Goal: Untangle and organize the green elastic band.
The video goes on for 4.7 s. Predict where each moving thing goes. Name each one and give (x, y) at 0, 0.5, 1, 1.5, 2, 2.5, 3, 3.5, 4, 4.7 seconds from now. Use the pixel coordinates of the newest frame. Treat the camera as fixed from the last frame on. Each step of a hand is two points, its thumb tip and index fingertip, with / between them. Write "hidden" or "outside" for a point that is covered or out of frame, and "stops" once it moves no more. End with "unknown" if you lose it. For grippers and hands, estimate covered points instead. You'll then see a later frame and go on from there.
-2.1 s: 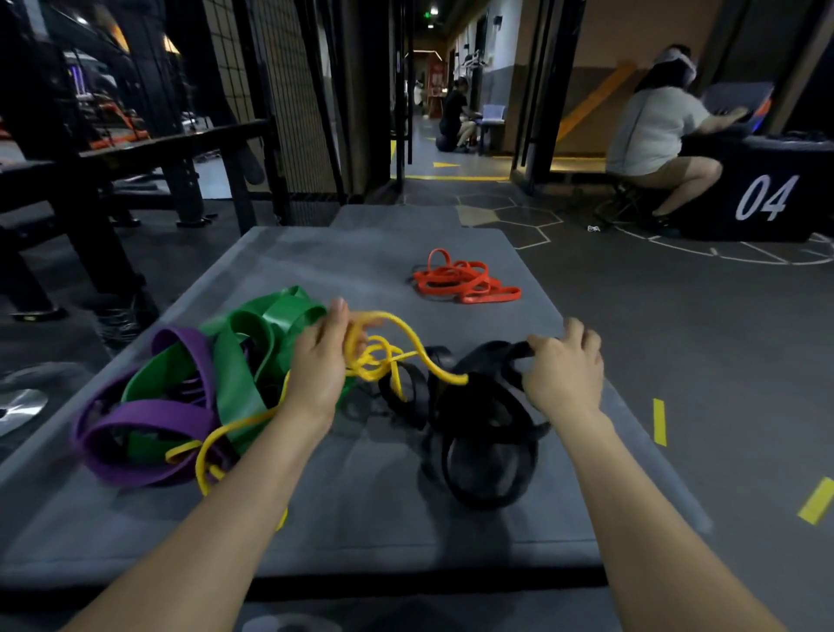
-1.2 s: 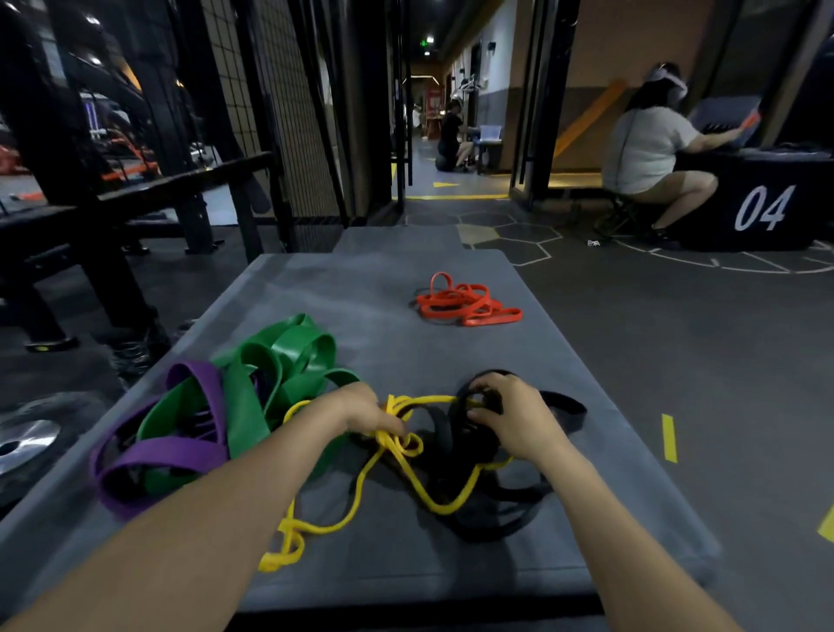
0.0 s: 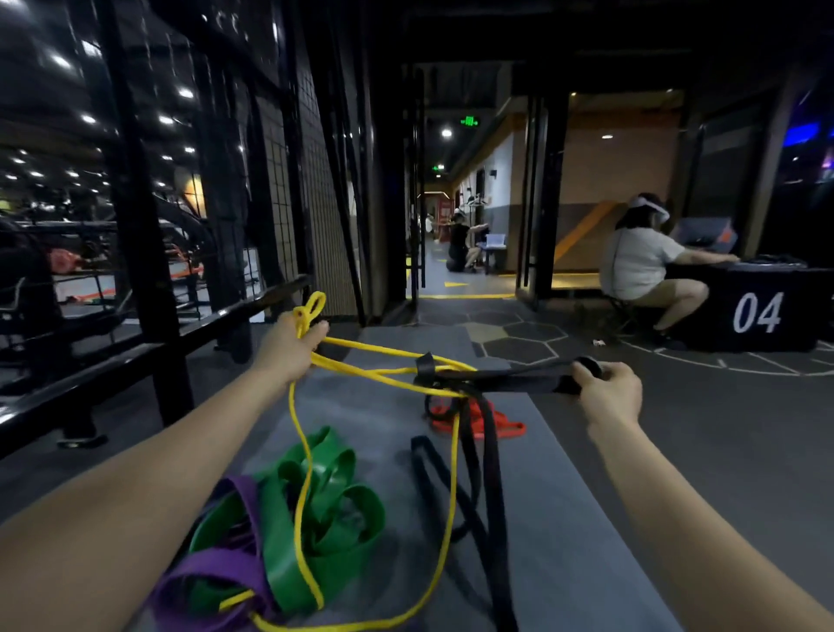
thin yellow elastic band: (358, 397) (363, 510) (334, 497) (342, 533) (330, 569) (349, 531) (358, 500) (382, 543) stops
black elastic band: (476, 430) (453, 543) (429, 546) (438, 572) (441, 599) (475, 480) (488, 465) (488, 439) (488, 424) (520, 400)
left hand: (323, 319)/(310, 332) (337, 405)/(326, 418) (315, 386)/(306, 397) (312, 403)/(309, 420) (295, 425)/(293, 441) (304, 418)/(307, 439) (335, 395)/(309, 427) (443, 447)/(443, 430) (430, 373)/(426, 390) (353, 271)/(362, 291)
right hand: (577, 361)/(585, 366) (456, 569)/(467, 494) (388, 502)/(416, 504) outside/(421, 594) outside/(427, 605) (529, 421)/(534, 435) (535, 399)/(532, 411) (502, 348)/(499, 370) (544, 309)/(539, 325) (575, 321)/(570, 328)

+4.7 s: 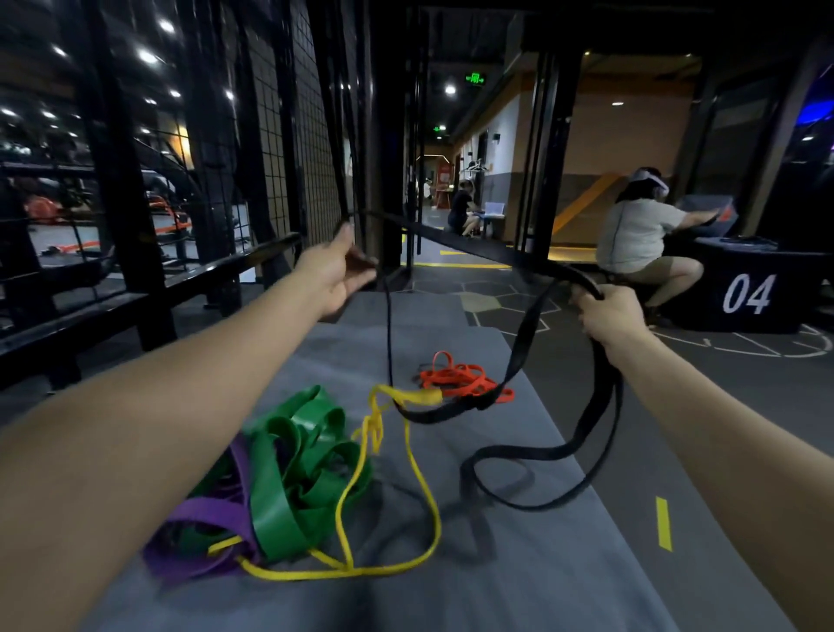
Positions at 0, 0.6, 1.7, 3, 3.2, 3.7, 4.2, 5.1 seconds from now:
thin yellow elastic band: (371, 476) (371, 476) (463, 501) (316, 459) (310, 462) (317, 458) (345, 469) (412, 467)
black elastic band: (515, 365) (520, 396) (575, 420) (477, 483) (491, 484) stops
left hand: (348, 226)/(357, 248) (428, 259)/(443, 282) (445, 506)/(437, 488) (280, 420)/(279, 421) (279, 418)/(278, 423) (302, 482)/(295, 457) (264, 446)/(256, 458) (393, 501)/(374, 494)
right hand: (575, 289)/(568, 296) (517, 360)/(523, 357) (572, 346)/(583, 353) (469, 436)/(482, 405) (370, 490)/(385, 442) (398, 434)/(383, 435) (443, 426)/(435, 434) (467, 413)/(464, 416)

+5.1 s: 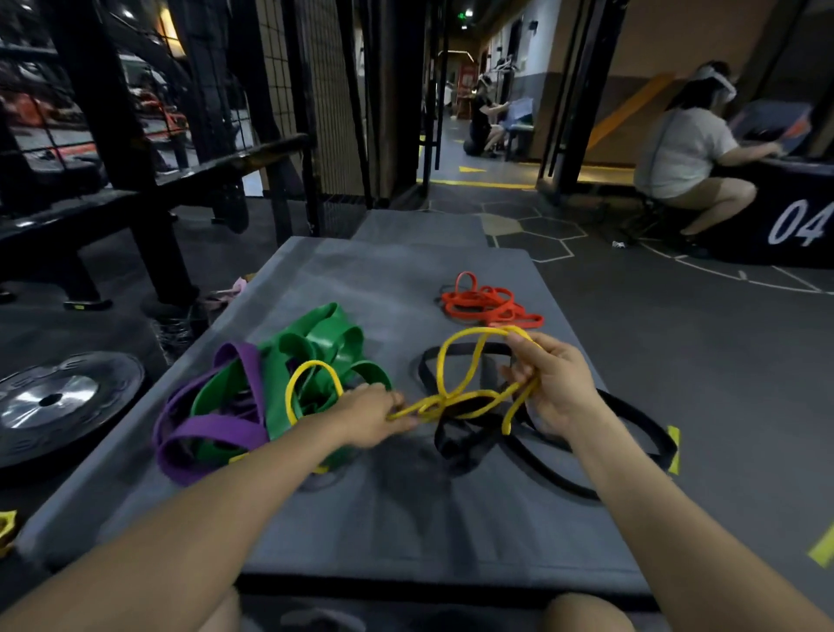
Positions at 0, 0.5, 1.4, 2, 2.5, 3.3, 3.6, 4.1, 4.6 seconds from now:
thin yellow elastic band: (450, 394) (413, 401) (328, 378) (419, 418) (433, 420) (436, 437) (397, 367) (358, 389) (378, 408)
left hand: (418, 423)/(397, 414) (380, 333)/(371, 359) (235, 250)/(268, 260) (425, 408)/(444, 400) (436, 421)/(448, 396) (448, 412)/(449, 427) (386, 282)/(407, 297) (371, 300)/(381, 327) (372, 377)/(352, 392)
right hand: (507, 337)/(505, 340) (502, 465)/(489, 437) (534, 415)/(525, 416) (478, 422)/(473, 422) (475, 455)/(469, 452) (480, 481)/(475, 475) (484, 455)/(482, 453) (494, 434)/(506, 429) (470, 397)/(521, 409)

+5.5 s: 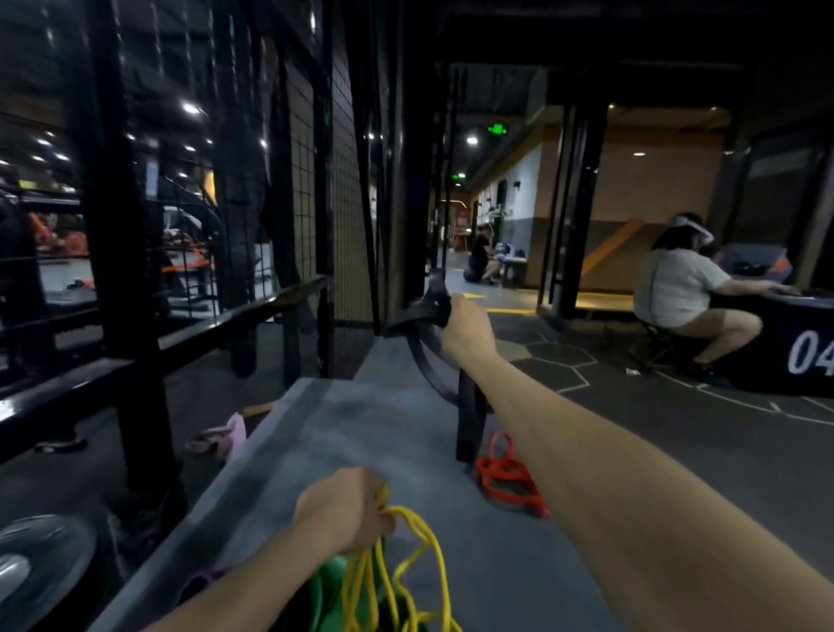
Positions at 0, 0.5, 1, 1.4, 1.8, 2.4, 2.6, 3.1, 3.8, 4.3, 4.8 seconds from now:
thin yellow elastic band: (394, 567) (390, 556) outside outside outside outside outside outside outside outside outside
black elastic band: (446, 352) (419, 459) stops
wide green elastic band: (336, 599) (336, 599) (336, 599) (336, 599) (336, 599) (336, 599) (336, 599) (326, 629) (342, 627) (327, 624) (327, 624)
purple elastic band: (202, 584) (202, 584) (202, 584) (202, 584) (202, 584) (202, 584) (202, 584) (202, 584) outside outside outside
left hand: (399, 511)/(367, 506) (394, 524)/(363, 530) (412, 551)/(379, 564) outside outside outside outside outside outside outside outside
right hand: (450, 327)/(446, 320) (406, 463)/(433, 450) (435, 484)/(452, 456) outside (609, 612)/outside outside outside outside outside outside outside

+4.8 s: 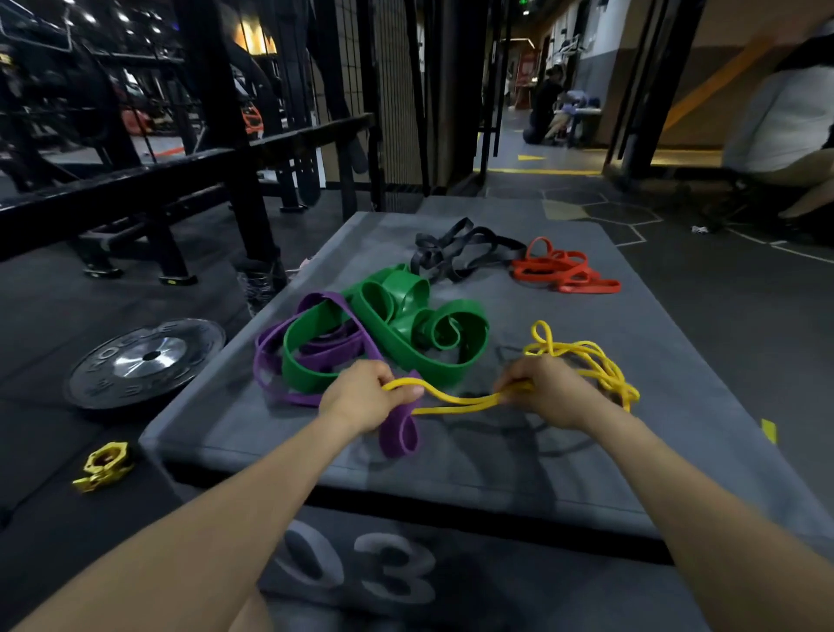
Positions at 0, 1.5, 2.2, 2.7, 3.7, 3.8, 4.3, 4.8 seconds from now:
thin yellow elastic band: (554, 371) (602, 382) (612, 357) (632, 367) stops
wide green elastic band: (394, 328) (394, 328) (394, 328) (394, 328) (399, 308) (398, 305) (423, 296) (395, 320)
purple elastic band: (339, 365) (309, 362) (309, 362) (309, 362) (329, 376) (330, 375) (328, 369) (302, 378)
left hand: (425, 387)/(387, 396) (590, 399)/(564, 344) (587, 344)/(581, 318) (482, 344)/(478, 318) (348, 359)/(314, 344) (345, 353)/(309, 339) (372, 359)/(354, 339) (248, 329)/(239, 332)
right hand: (502, 398)/(497, 392) (604, 400)/(614, 374) (658, 371)/(649, 341) (544, 388)/(537, 336) (385, 332)/(403, 314) (391, 309)/(416, 313) (437, 274)/(455, 299) (395, 327)/(413, 296)

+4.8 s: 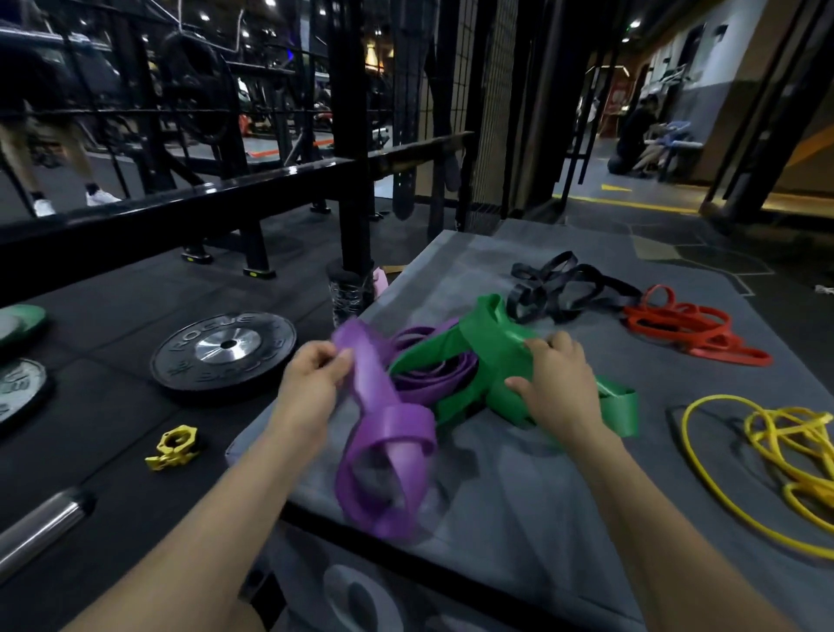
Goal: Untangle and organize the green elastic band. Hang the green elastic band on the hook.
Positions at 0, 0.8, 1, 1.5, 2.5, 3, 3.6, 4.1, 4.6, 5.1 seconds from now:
wide green elastic band: (502, 365) (508, 358) (514, 359) (540, 370) (535, 383) (530, 386) (575, 400) (639, 426) (560, 433) (565, 425)
purple elastic band: (394, 414) (406, 439) (429, 424) (425, 394) (404, 334) (414, 350) (416, 356) stops
left hand: (352, 356)/(346, 360) (395, 397)/(367, 389) (435, 388)/(396, 382) (406, 359)/(401, 360) (449, 313)/(432, 282) (463, 333)/(452, 317) (609, 372)/(595, 326) (668, 397)/(661, 354) (592, 414)/(585, 354) (516, 406)/(531, 325)
right hand: (507, 376)/(531, 343) (425, 367)/(437, 359) (478, 356)/(494, 356) (565, 343)/(584, 335) (558, 367)/(582, 364) (557, 376)/(581, 374) (625, 417)/(661, 402) (690, 448)/(730, 432) (646, 436)/(647, 412) (643, 381)/(650, 387)

